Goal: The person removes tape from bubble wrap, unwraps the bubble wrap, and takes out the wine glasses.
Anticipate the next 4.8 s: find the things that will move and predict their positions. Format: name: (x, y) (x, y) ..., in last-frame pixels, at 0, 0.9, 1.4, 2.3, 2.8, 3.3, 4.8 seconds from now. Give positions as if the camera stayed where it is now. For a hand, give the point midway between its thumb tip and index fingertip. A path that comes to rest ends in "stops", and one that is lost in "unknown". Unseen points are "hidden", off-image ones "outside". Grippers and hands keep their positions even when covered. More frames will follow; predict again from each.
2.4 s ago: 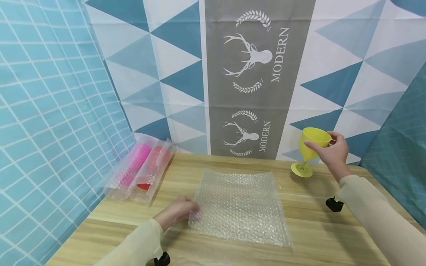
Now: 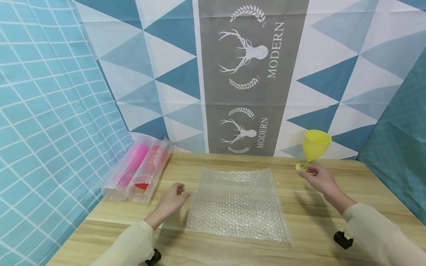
red plastic wine glass: (150, 167) (150, 167) (150, 167) (153, 166) (156, 165) hidden (165, 166)
clear bubble wrap sheet: (148, 171) (148, 171) (150, 171) (152, 171) (155, 170) hidden (165, 170)
left hand: (181, 191) (151, 161) (133, 164) (136, 172) (144, 172) unknown
right hand: (302, 170) (279, 201) (274, 210) (273, 216) stops

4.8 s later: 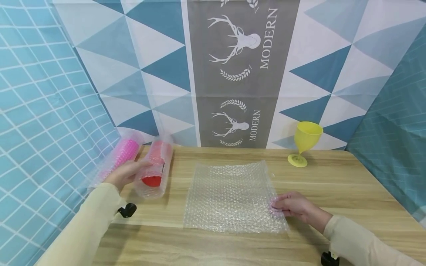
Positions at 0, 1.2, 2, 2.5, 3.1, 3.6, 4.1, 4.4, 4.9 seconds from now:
red plastic wine glass: (155, 163) (175, 162) (193, 165) (206, 175) (219, 181) (224, 182) (229, 184) stops
clear bubble wrap sheet: (154, 167) (175, 166) (193, 170) (206, 181) (219, 187) (224, 187) (229, 190) stops
left hand: (144, 163) (166, 164) (184, 172) (196, 183) (210, 193) (216, 194) (222, 196) stops

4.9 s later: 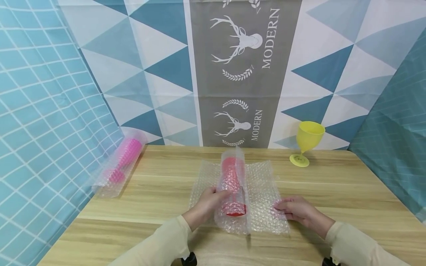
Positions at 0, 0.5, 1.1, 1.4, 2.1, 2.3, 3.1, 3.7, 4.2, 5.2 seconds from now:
right hand: (272, 210) (272, 210) (280, 180) (275, 172) (257, 159) (250, 159) (237, 157) (231, 163) stops

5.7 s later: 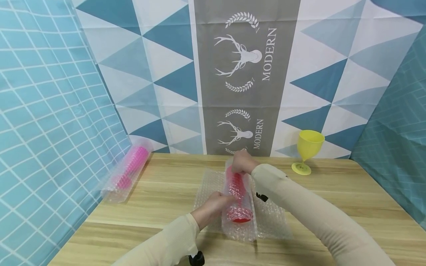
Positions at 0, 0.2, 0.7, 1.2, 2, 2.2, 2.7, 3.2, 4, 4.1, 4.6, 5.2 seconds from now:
clear bubble wrap sheet: (238, 198) (237, 198) (238, 197) (238, 198) (237, 197) (237, 197) (238, 197) (241, 197) (243, 197) (243, 197) stops
strip of clear tape: hidden hidden hidden hidden (238, 166) (240, 165) (250, 160) (263, 163) (266, 165) (266, 165) (269, 168) (273, 173)
right hand: (236, 169) (236, 169) (237, 167) (238, 167) (243, 165) (244, 164) (254, 165) (263, 166) (265, 167) (265, 167) (269, 170) (272, 174)

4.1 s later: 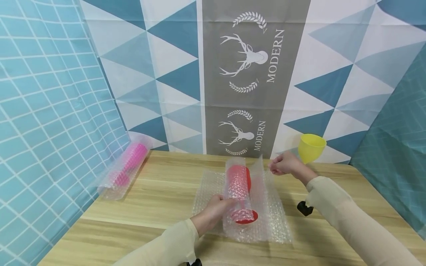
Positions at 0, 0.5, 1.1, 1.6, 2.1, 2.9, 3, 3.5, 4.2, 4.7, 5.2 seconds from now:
strip of clear tape: (268, 167) (271, 170) (274, 176) (277, 181) hidden hidden hidden hidden hidden hidden hidden
left hand: (230, 204) (230, 204) (230, 205) (230, 205) (231, 204) (231, 204) (231, 204) (231, 204) (230, 198) (229, 192) (226, 194)
right hand: (267, 170) (270, 172) (274, 177) (275, 180) (273, 179) (269, 199) (269, 200) (271, 207) (272, 213) stops

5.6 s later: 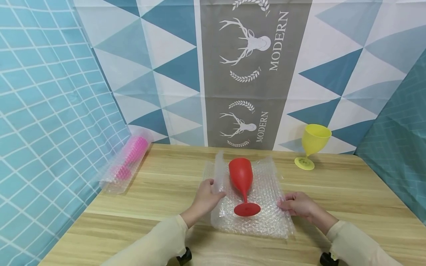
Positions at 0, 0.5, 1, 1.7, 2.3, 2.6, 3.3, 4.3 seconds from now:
left hand: (216, 189) (200, 185) (191, 192) (193, 202) stops
right hand: (276, 208) (276, 209) (277, 208) (276, 208) (280, 204) (289, 192) (264, 172) (254, 161)

